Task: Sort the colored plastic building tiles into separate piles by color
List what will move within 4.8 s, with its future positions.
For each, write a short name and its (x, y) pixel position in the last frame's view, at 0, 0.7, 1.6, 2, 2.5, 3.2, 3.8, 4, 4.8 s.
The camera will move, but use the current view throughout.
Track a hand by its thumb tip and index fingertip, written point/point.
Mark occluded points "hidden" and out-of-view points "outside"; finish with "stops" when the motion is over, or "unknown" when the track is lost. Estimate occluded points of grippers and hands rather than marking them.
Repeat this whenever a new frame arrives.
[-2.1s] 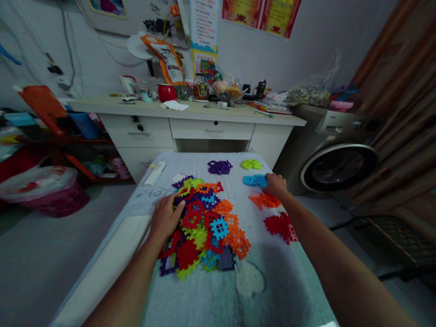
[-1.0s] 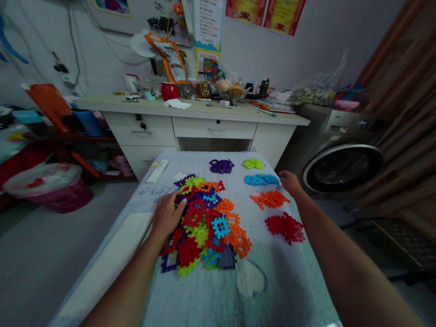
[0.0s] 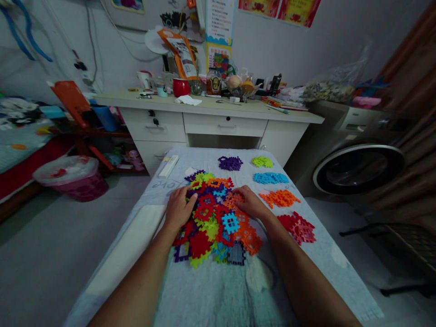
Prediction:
orange square tile: (233, 200) (270, 187) (271, 199) (272, 196) (270, 194) hidden hidden hidden hidden
right hand: (238, 203)/(231, 193) (272, 190)/(265, 183) (270, 206)/(267, 197) (272, 193)/(270, 193) (275, 192)/(274, 192) (268, 196)/(268, 194) (249, 204)/(245, 196) (246, 209)/(236, 197) (241, 200)/(242, 209)

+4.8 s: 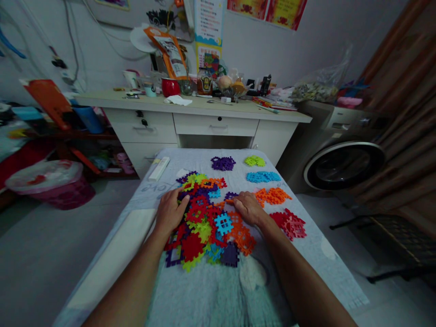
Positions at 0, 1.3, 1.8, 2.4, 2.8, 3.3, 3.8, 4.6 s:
orange cut-out tile: (230, 207) (259, 188) (262, 194) hidden hidden hidden hidden hidden
purple square window tile: (231, 196) (233, 198) (233, 198) (233, 198) (233, 195) (229, 171) (219, 163) hidden
right hand: (233, 200)/(235, 209) (261, 188)/(256, 187) (268, 196)/(266, 193) (245, 201)/(242, 194) (238, 200)/(236, 199) (232, 171)/(233, 169) (220, 159)/(225, 155) (223, 190)/(221, 179)

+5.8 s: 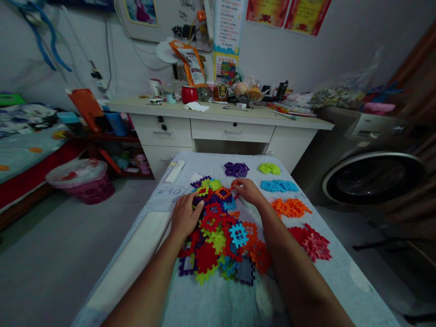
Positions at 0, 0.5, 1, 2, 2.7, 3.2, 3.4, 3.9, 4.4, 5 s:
small orange tile: (236, 187) (278, 185) (295, 199) hidden hidden hidden hidden hidden hidden hidden
small red tile: (234, 194) (234, 194) (234, 194) (239, 195) (246, 192) (244, 210) (252, 208) (310, 231) (301, 239) hidden
right hand: (234, 187)/(231, 189) (272, 187)/(274, 184) (294, 198)/(289, 196) (244, 200)/(238, 191) (254, 197)/(249, 193) (249, 215)/(245, 208) (256, 216)/(253, 206) (312, 238)/(303, 227) (301, 248)/(293, 240) (243, 247)/(234, 223)

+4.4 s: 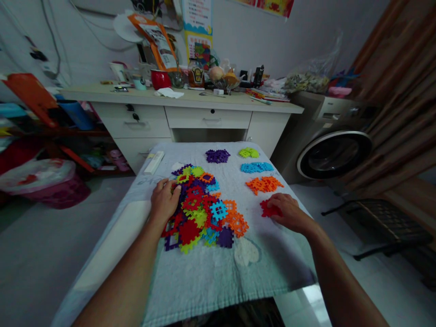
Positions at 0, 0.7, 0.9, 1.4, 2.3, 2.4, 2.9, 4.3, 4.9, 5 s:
light blue square window tile: (219, 210) (219, 210) (226, 200) (248, 166) hidden hidden hidden hidden hidden hidden
orange triangular frame tile: (207, 177) (207, 177) (207, 177) (207, 177) (208, 177) (208, 178) (235, 173) hidden hidden hidden
left hand: (179, 187)/(177, 183) (184, 189)/(181, 183) (184, 189)/(181, 183) (184, 189)/(180, 181) (184, 189)/(183, 183) (184, 189)/(183, 183) (182, 188)/(182, 182) (178, 188)/(181, 181) (196, 239)/(191, 197) (195, 246)/(189, 199)
right hand: (272, 214)/(266, 210) (222, 219)/(213, 201) (228, 209)/(222, 193) (249, 169)/(252, 163) (207, 183)/(208, 176) (207, 182)/(209, 177) (237, 177)/(236, 171) (225, 202)/(224, 197) (223, 253)/(225, 206) (221, 250)/(224, 205)

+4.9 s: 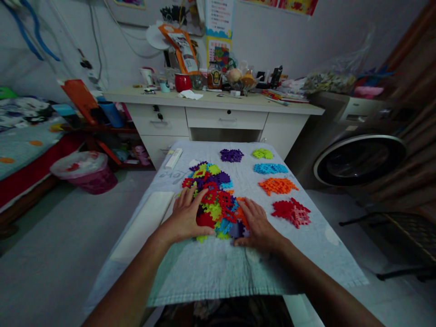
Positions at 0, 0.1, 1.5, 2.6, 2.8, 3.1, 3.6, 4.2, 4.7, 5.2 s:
heap of mixed-color tiles: (214, 203) (214, 202) (211, 193) (212, 196) stops
red cut-out tile: hidden hidden (227, 190) (243, 186) (264, 185) (297, 198) (300, 212) hidden hidden hidden
solid red tile: hidden hidden hidden (224, 189) (224, 189) (224, 189) (224, 189) (225, 189) (233, 187) (285, 209)
solid purple square tile: (238, 231) (237, 229) (235, 209) stops
left hand: (211, 231)/(207, 192) (209, 237)/(205, 193) (225, 211)/(218, 190) (200, 190)/(197, 184) stops
right hand: (235, 247)/(238, 203) (233, 244)/(237, 202) (234, 196)/(229, 192) (250, 190)/(246, 189) (268, 189)/(263, 185) (299, 202)/(296, 197) (299, 212)/(296, 207) (233, 196)/(228, 186) (235, 194)/(232, 181) (286, 215)/(279, 202)

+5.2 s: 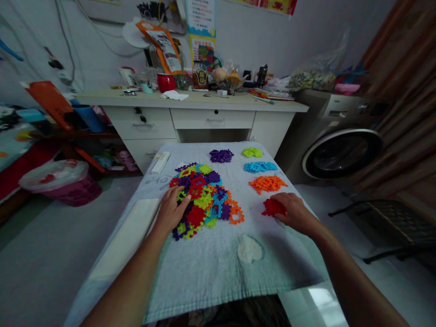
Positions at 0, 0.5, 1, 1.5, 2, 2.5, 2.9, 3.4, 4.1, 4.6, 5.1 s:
solid purple square tile: (225, 211) (225, 211) (226, 211) (236, 206) (250, 192) (228, 164) (224, 160) (223, 159) hidden hidden hidden
solid purple tile: (213, 177) (213, 177) (213, 177) (213, 177) (213, 177) (213, 177) (213, 177) (213, 177) (215, 175) (225, 160) (225, 157)
right hand: (276, 212)/(269, 200) (279, 220)/(274, 206) (229, 220)/(226, 203) (238, 213)/(233, 200) (249, 198)/(251, 189) (231, 158)/(228, 166) (226, 156)/(226, 162) (226, 165)/(223, 164) (217, 181)/(215, 175) (228, 163)/(230, 160) (230, 163)/(231, 157)

